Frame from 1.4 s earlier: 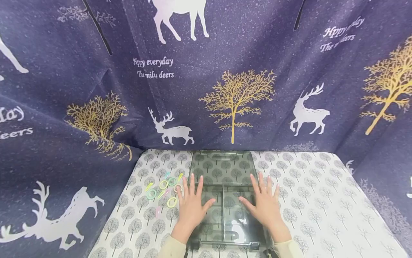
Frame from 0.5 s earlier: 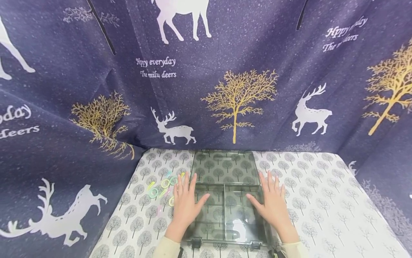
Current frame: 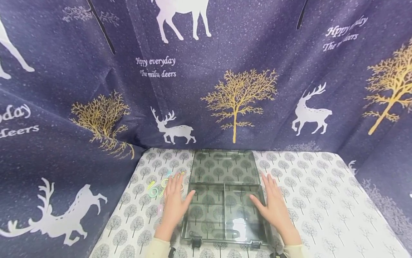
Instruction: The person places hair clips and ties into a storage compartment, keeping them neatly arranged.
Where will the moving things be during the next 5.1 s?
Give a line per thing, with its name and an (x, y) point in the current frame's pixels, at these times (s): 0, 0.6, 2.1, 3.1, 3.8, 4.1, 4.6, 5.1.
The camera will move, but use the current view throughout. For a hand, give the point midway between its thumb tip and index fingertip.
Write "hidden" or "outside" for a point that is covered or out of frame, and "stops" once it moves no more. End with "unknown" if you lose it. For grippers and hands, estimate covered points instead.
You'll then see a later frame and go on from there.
pale yellow hair tie: (174, 200) (174, 200) (174, 200) (175, 200) (185, 185) (195, 183) (212, 186) (216, 189)
left hand: (187, 183) (169, 185) (169, 201) (169, 201) (180, 184) (190, 183) (208, 186) (212, 190)
right hand: (256, 186) (262, 192) (265, 202) stops

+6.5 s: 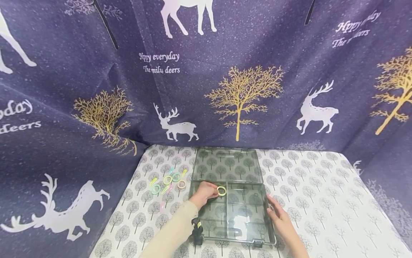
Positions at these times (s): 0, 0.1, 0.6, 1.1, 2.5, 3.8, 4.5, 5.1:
beige hair tie: (182, 184) (182, 184) (182, 184) hidden (183, 187) (200, 176) (216, 185) (217, 190)
left hand: (218, 192) (218, 192) (214, 190) (202, 180) (180, 186) (196, 176) (211, 185) (213, 190)

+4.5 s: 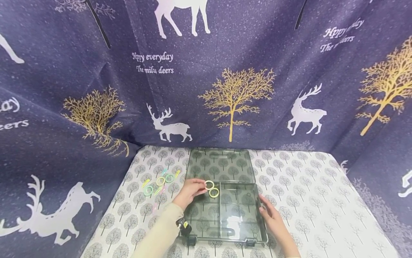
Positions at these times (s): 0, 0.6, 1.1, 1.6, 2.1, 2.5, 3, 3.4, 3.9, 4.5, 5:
left hand: (205, 186) (207, 190) (206, 192) (207, 193) (207, 192) (206, 191) (200, 185) (182, 179) (147, 184) (141, 191) (143, 193)

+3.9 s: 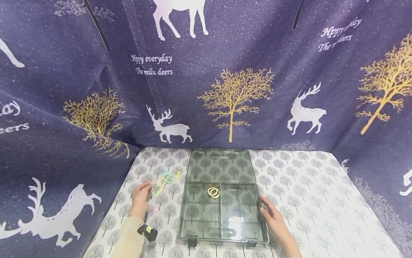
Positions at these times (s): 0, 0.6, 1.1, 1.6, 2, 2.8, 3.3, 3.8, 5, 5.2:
mint green hair tie: (149, 191) (149, 191) (149, 192) (150, 193) (152, 193) (177, 178) (197, 178) (206, 186) (209, 191) (209, 192)
left hand: (148, 185) (142, 192) (143, 194) (144, 196) (146, 193) (173, 179) (193, 180) (202, 188) (204, 192) (203, 192)

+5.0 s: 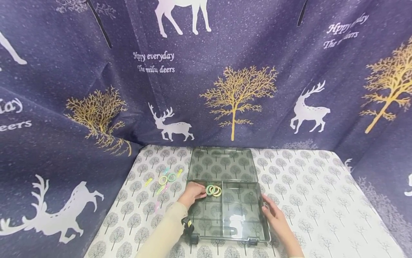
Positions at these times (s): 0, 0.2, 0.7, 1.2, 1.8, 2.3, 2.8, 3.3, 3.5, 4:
left hand: (205, 191) (204, 191) (204, 187) (191, 178) (161, 175) (153, 180) (156, 181) (158, 184) (158, 185) (160, 181)

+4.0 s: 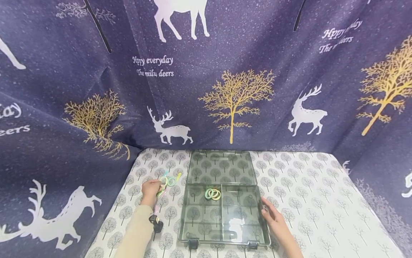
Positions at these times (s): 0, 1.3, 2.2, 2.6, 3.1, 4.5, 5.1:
pale yellow-green hair tie: (163, 181) (201, 184) (205, 190) (206, 191) stops
left hand: (159, 184) (197, 184) (201, 191) (201, 193) (201, 194) (184, 181) (163, 182)

